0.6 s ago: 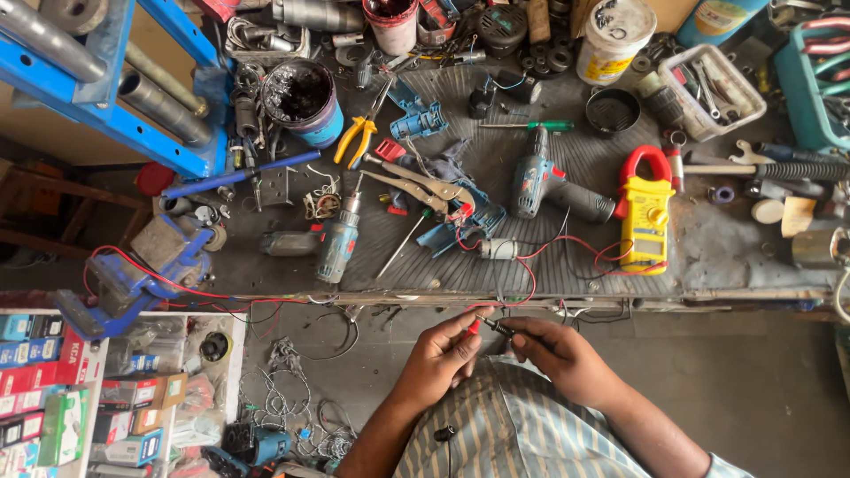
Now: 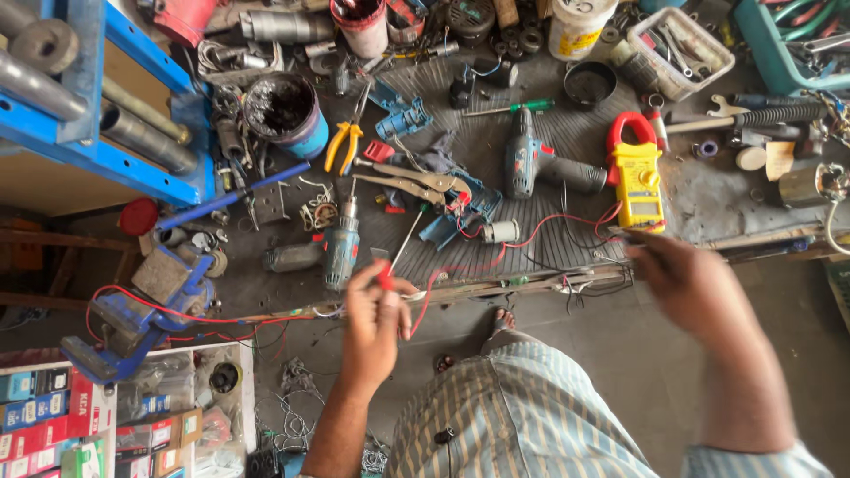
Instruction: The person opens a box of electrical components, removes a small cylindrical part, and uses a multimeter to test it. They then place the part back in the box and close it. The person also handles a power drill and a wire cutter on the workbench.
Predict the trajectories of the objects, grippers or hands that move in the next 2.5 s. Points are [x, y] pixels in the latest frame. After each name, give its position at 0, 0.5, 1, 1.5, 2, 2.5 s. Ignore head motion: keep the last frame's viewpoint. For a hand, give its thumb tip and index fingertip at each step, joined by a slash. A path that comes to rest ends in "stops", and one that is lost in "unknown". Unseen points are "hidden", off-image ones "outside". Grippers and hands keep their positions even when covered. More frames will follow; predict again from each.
red multimeter probe with lead: [385, 279] [445, 275] [394, 220] [407, 216] stops
black multimeter probe with lead: [634, 240] [530, 188] [506, 279] [513, 217] [500, 217] [500, 214]
left hand: [394, 293]/[389, 260] [441, 272]/[452, 257] [401, 208]/[402, 197] [412, 207]/[414, 201] [418, 203]/[423, 198] [421, 199]/[425, 194]
right hand: [630, 259]/[626, 243] [535, 201]/[524, 187] [506, 286]/[504, 284] [528, 227]/[511, 212] [514, 225]/[501, 216] [510, 222]/[500, 218]

